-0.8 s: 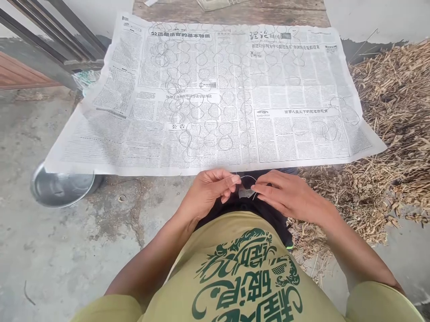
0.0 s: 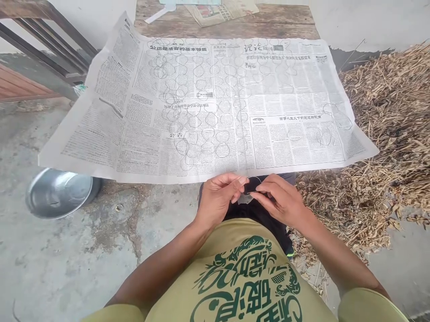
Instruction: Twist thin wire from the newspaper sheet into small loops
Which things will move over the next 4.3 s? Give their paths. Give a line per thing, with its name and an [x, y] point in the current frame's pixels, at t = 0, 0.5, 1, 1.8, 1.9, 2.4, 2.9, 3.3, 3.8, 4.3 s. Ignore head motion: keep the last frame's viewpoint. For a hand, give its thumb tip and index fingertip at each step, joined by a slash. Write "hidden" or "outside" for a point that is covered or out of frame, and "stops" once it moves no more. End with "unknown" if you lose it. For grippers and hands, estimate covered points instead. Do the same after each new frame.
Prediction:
thin metal wire piece: [251, 181] [253, 180] [253, 181] [257, 183] [256, 182] [254, 188] [254, 185] [254, 185] [251, 185] [243, 191]
left hand: [248, 178]/[245, 184] [249, 178]/[247, 185] [253, 178]/[249, 185] [255, 187]/[255, 187] [254, 187]/[254, 190] [250, 185]/[247, 195] [250, 182]/[249, 191] [250, 188]/[251, 185] [250, 190]/[250, 197] [239, 175]/[240, 168]
right hand: [255, 196]/[256, 192] [262, 181]/[261, 188] [257, 185]/[256, 185] [259, 178]/[252, 175] [259, 178]/[251, 176] [260, 189]/[249, 179] [260, 188]/[250, 187] [262, 188]/[252, 181] [259, 190]/[249, 185] [250, 194]/[243, 192]

